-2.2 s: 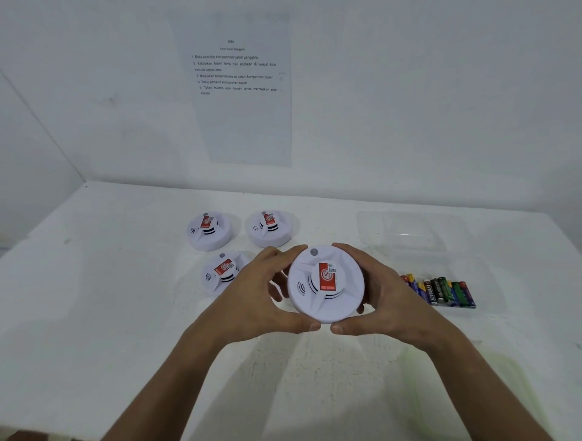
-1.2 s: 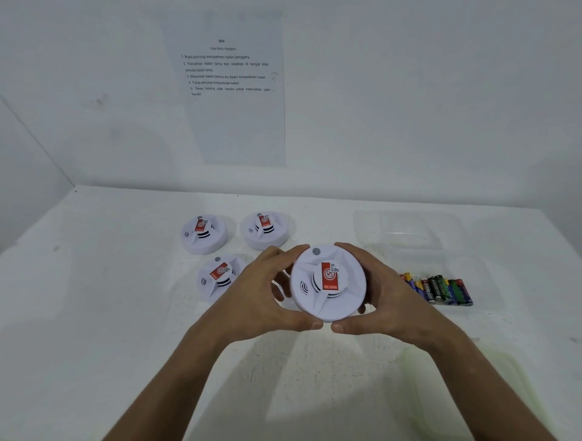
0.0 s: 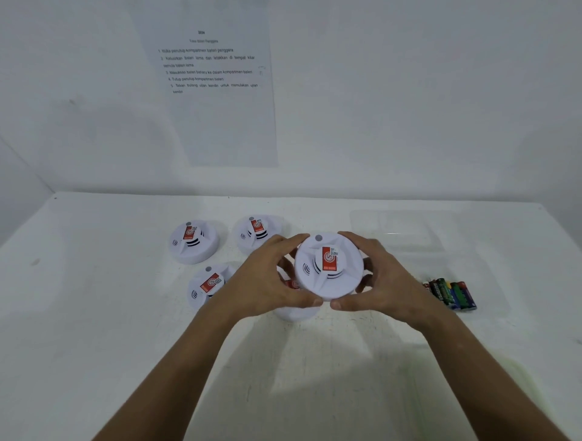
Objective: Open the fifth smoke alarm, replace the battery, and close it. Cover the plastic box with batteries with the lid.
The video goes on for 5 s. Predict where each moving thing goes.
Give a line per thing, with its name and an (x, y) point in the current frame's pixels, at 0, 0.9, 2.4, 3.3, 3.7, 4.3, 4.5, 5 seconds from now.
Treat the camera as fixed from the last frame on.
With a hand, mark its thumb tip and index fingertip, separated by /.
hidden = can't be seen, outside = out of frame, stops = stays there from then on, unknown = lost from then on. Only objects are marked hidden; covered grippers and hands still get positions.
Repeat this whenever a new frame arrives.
white round smoke alarm with red label: (328, 266) (327, 236) (329, 240) stops
translucent plastic lid with green rim: (477, 405) hidden (540, 398) (468, 309) (460, 308) (459, 309) (457, 309) (469, 315)
left hand: (324, 297)/(322, 239) (319, 259)/(309, 246) (526, 423)/(454, 351) (458, 318)/(404, 280) (434, 282)/(387, 258) (433, 295)/(396, 255) (431, 295)/(400, 254) (456, 359)/(412, 267)
right hand: (331, 306)/(335, 235) (337, 261)/(340, 245) (565, 431)/outside (489, 326)/(503, 281) (484, 298)/(499, 252) (473, 306)/(489, 250) (471, 304)/(483, 251) (477, 329)/(476, 270)

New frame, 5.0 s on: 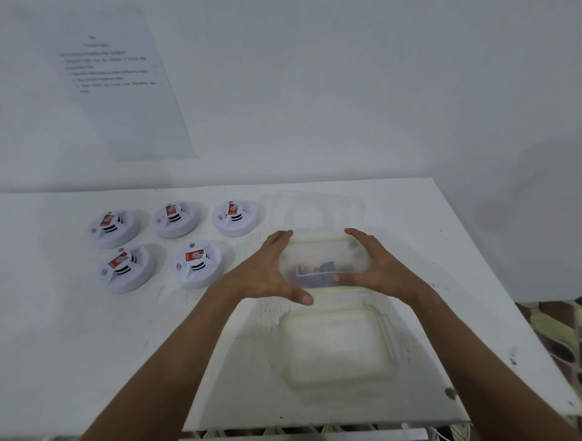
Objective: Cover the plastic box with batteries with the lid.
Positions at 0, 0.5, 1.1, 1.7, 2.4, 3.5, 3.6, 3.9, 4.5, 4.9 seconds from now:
translucent plastic lid with green rim: (336, 345) (336, 345) (336, 345) (336, 345) (336, 345) (339, 352) (344, 351) (320, 238) (314, 207) (317, 206)
left hand: (311, 298)/(292, 231) (312, 310)/(303, 233) (312, 306)/(304, 224) (307, 302)/(308, 223) (318, 283)/(277, 231) (348, 420)/(300, 316) (349, 430)/(306, 315) (316, 288)/(278, 197) (303, 226)/(281, 175) (307, 229)/(288, 175)
right hand: (333, 274)/(343, 229) (332, 277)/(339, 229) (340, 305)/(338, 227) (339, 300)/(339, 223) (341, 307)/(365, 241) (384, 418)/(388, 314) (394, 424)/(404, 312) (351, 290)/(368, 203) (322, 230)/(340, 178) (328, 227)/(337, 170)

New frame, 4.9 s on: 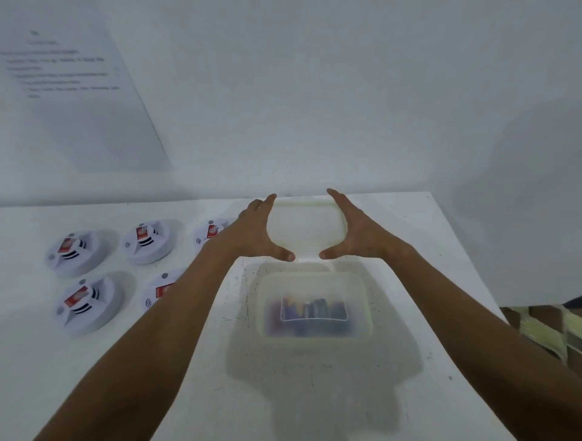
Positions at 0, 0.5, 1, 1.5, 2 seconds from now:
left hand: (295, 258)/(275, 193) (297, 256)/(292, 191) (303, 253)/(286, 186) (296, 220)/(268, 192) (291, 240)/(268, 208)
right hand: (319, 256)/(329, 189) (314, 254)/(316, 187) (312, 252)/(322, 181) (315, 253)/(337, 188) (318, 253)/(330, 207)

